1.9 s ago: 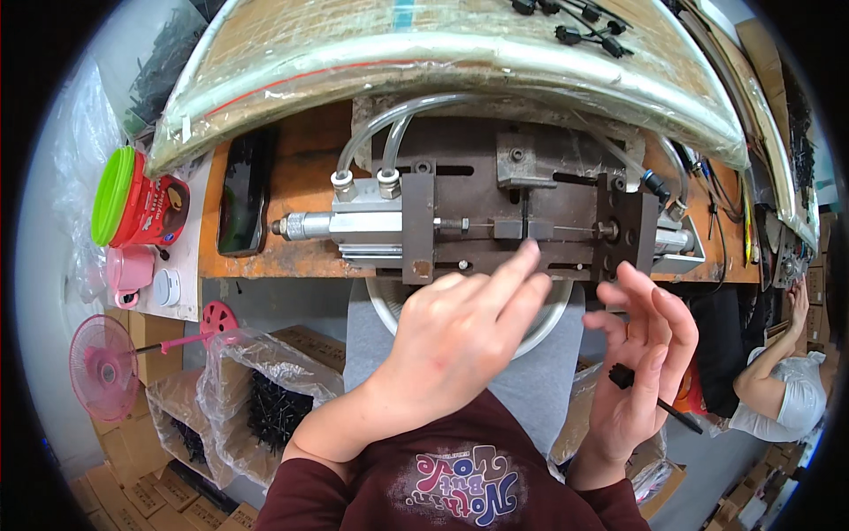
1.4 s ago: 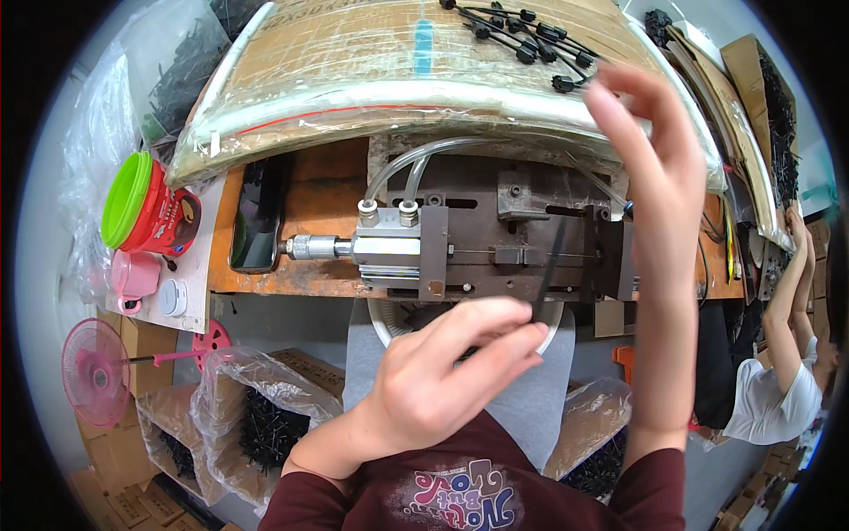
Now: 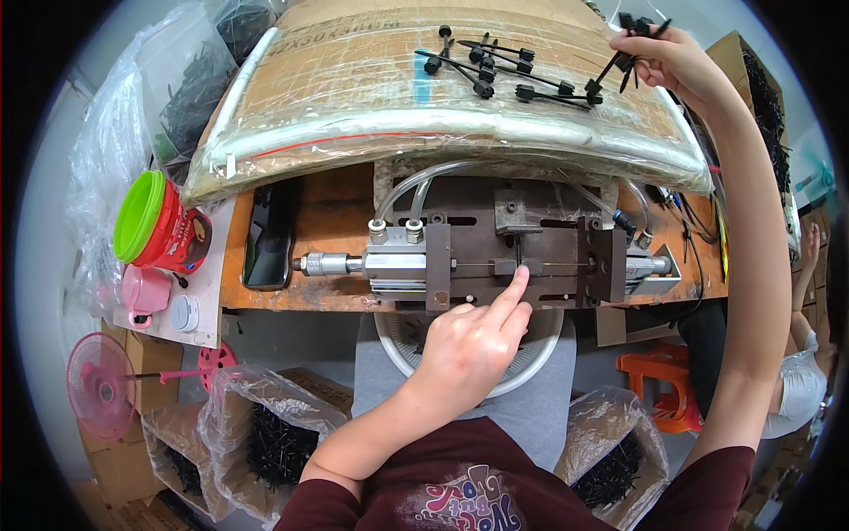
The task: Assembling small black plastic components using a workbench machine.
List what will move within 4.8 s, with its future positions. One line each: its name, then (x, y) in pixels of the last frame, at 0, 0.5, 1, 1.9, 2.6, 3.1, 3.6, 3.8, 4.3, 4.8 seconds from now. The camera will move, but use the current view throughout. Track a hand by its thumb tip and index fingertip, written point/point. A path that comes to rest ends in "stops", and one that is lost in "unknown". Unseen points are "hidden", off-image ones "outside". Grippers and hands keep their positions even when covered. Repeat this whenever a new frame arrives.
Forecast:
bunch of black plastic stems: (637, 45) (598, 274) (638, 324) (586, 338) (591, 339) (594, 322) (564, 351) hidden hidden hidden
black plastic stem with cap: hidden (565, 296) (516, 260) hidden hidden hidden hidden hidden hidden hidden
black plastic stem with cap: hidden hidden hidden (548, 325) (517, 259) hidden hidden hidden hidden hidden
black plastic stem with cap: hidden hidden hidden hidden (593, 327) (519, 280) (510, 258) hidden hidden hidden
left hand: (517, 335)/(519, 315) (528, 369)/(543, 339) (513, 331)/(517, 312) (536, 383)/(548, 351) (523, 340)/(526, 312) (511, 351)/(523, 322) (503, 335)/(513, 310) (526, 373)/(545, 330) (514, 371)/(532, 360) (585, 427)/(580, 420)
right hand: (618, 43)/(614, 46) (585, 268)/(565, 261) (631, 319)/(630, 314) (578, 337)/(582, 313) (580, 340)/(589, 332) (575, 321)/(592, 308) (574, 344)/(583, 329) (565, 328)/(555, 334) (588, 346)/(566, 364) outside

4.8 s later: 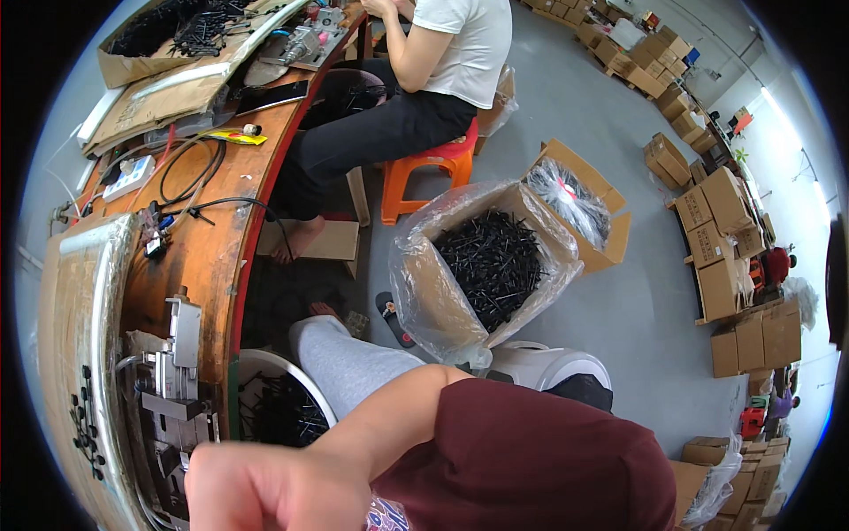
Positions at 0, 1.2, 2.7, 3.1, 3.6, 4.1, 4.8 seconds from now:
bunch of black plastic stems: (88, 401) (88, 401) (100, 454) (159, 420) (226, 448) (224, 452) (207, 423)
black plastic stem with cap: hidden hidden hidden (196, 466) (191, 450) (199, 479) hidden
black plastic stem with cap: hidden hidden hidden hidden hidden (205, 466) (186, 463)
left hand: (240, 516)/(234, 518) (237, 466)/(218, 466) (218, 496)/(175, 502) (246, 486)/(218, 483) (237, 465)/(219, 464) (246, 485)/(217, 482) (232, 473)/(213, 472)
right hand: outside outside (97, 438)/(102, 436) (170, 427)/(167, 423) (209, 432)/(190, 440) (210, 445)/(186, 448) (206, 424)/(198, 420)

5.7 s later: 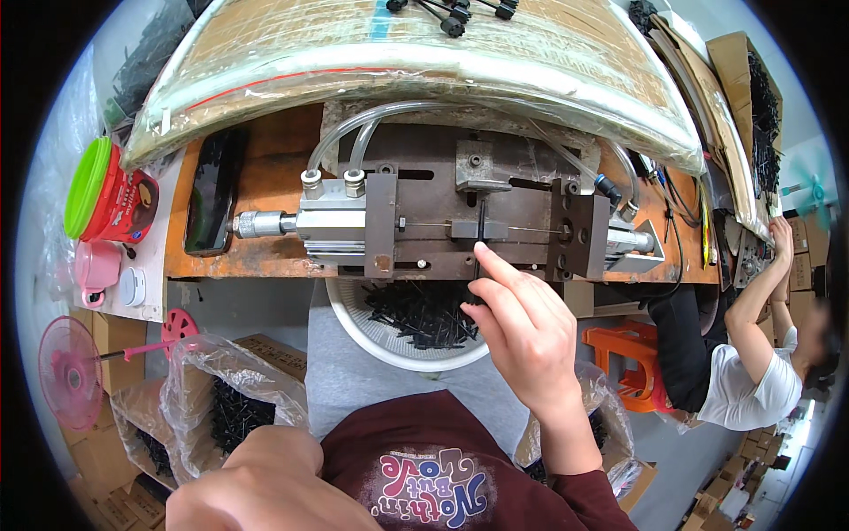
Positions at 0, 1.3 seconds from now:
right hand: (477, 308)/(484, 290) (460, 17)/outside

